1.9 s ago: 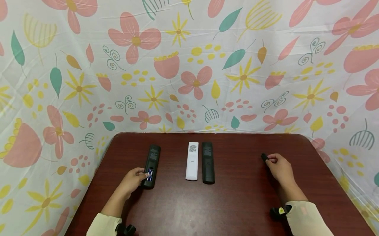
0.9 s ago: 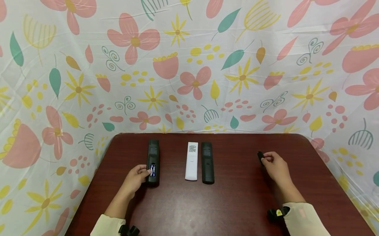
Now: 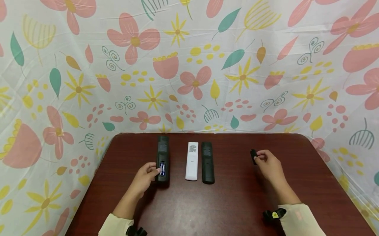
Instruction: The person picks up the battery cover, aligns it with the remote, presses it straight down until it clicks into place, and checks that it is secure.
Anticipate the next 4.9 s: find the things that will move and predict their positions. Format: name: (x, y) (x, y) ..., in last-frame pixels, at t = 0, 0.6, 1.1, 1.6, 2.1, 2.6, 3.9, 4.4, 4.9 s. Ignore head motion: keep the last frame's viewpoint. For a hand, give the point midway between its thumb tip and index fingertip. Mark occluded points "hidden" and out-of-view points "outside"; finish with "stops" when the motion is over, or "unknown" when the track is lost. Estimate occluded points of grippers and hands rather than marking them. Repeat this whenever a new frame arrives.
black remote control: (163, 159) (166, 159) (168, 158) (171, 158) (174, 158) (178, 159) (189, 157) (191, 156) (194, 156)
black battery cover: (254, 157) (250, 157) (246, 157) (243, 157) (238, 158) (233, 159) (219, 159) (215, 159) (209, 160)
left hand: (165, 167) (169, 166) (171, 167) (174, 167) (178, 167) (182, 167) (192, 165) (194, 164) (197, 163)
right hand: (262, 155) (258, 155) (254, 156) (251, 156) (246, 157) (241, 157) (227, 158) (221, 155) (214, 157)

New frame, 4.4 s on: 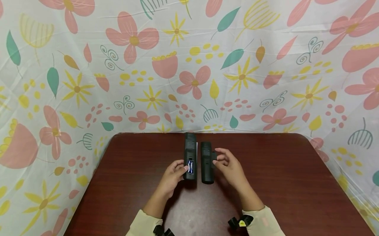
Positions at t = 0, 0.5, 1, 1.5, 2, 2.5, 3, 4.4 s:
black remote control: (190, 156) (193, 156) (195, 156) (197, 156) stops
black battery cover: (214, 159) (208, 160) (203, 162) (199, 164) stops
left hand: (193, 164) (196, 163) (198, 164) (200, 165) stops
right hand: (220, 155) (213, 157) (210, 158) (206, 160) (205, 161) (205, 162) (205, 163) (209, 158)

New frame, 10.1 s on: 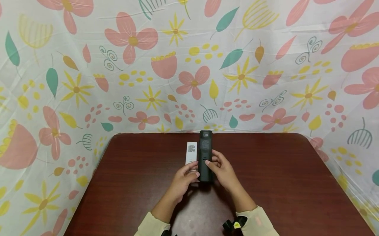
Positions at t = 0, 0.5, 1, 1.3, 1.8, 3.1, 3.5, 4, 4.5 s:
black remote control: (205, 156) (211, 156) (215, 157) (218, 158) (220, 158) (222, 161) stops
black battery cover: (205, 168) (211, 169) (215, 170) (218, 170) (221, 170) (223, 172) stops
left hand: (205, 168) (210, 172) (214, 175) (217, 176) (222, 178) (230, 185) stops
right hand: (213, 155) (220, 155) (224, 156) (227, 156) (230, 156) (232, 159) (231, 159) (232, 161) (234, 163)

